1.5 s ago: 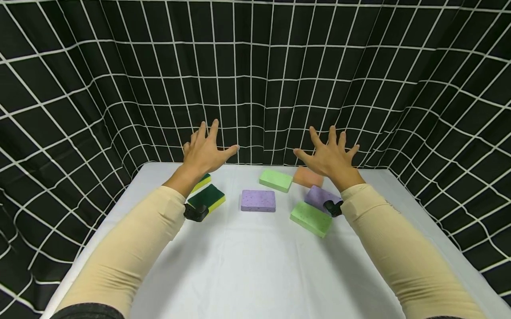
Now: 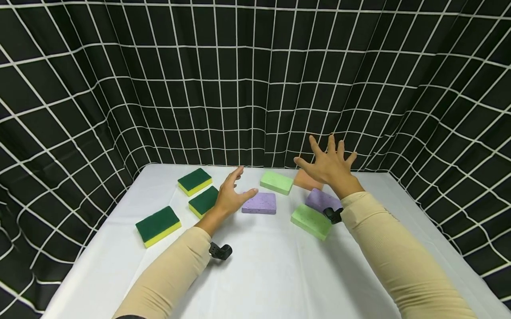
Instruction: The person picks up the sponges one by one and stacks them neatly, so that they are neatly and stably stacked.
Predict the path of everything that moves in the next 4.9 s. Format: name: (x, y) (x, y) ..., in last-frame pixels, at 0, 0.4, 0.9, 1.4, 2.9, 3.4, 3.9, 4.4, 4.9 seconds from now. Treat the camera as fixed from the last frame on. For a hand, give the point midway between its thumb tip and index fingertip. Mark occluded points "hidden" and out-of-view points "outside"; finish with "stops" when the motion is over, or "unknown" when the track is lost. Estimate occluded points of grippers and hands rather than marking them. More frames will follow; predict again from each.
left hand: (254, 178) (257, 186) (256, 193) (253, 199) stops

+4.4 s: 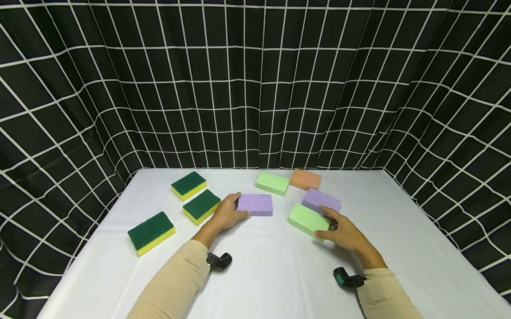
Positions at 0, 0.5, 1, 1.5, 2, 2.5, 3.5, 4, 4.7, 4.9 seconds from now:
light green sponge: (308, 222) (308, 221) (305, 202) (297, 190) (289, 185) (282, 182) (267, 185) (262, 188) (257, 196) (257, 198)
right hand: (322, 220) (322, 223) (324, 206) (315, 192) (305, 185) (299, 182) (284, 184) (280, 187) (274, 195) (273, 196)

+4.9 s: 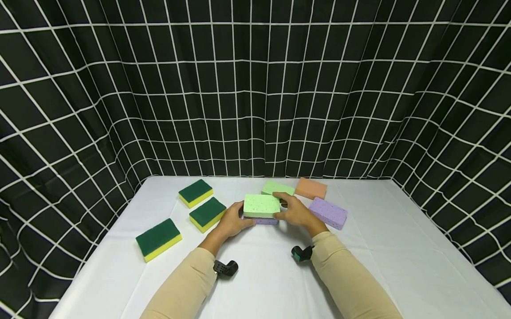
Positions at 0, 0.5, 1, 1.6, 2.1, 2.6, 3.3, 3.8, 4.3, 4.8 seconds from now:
right hand: (278, 204) (277, 207) (277, 206) (278, 206) (278, 205) (279, 194) (289, 181) (309, 176) (329, 178) (340, 184)

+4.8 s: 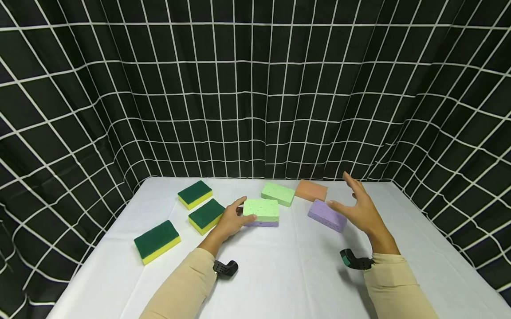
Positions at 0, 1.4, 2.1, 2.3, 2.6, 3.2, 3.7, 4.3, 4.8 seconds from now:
purple sponge: (327, 215) (327, 213) (328, 214) (329, 214) (330, 213) (333, 203) (333, 194) (328, 183) (312, 180)
right hand: (341, 186) (344, 214) (346, 218) (347, 217) (349, 216) (352, 206) (353, 197) (348, 188) (334, 183)

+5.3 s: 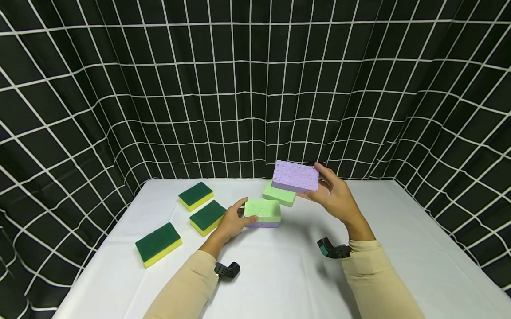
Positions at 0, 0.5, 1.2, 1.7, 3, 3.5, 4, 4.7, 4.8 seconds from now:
purple sponge: (295, 177) (279, 178) (268, 185) (264, 194) (262, 204) stops
right hand: (316, 178) (300, 179) (287, 184) (282, 193) (279, 202) stops

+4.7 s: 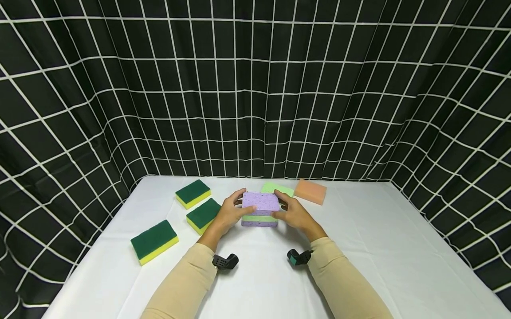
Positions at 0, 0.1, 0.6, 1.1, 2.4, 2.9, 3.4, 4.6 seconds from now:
light green sponge: (277, 190) (277, 190) (277, 190) (277, 190) (277, 190) (275, 191) (276, 193) (288, 178)
right hand: (278, 202) (278, 202) (290, 186) (295, 180) (291, 190) (289, 194) (292, 196) (306, 179)

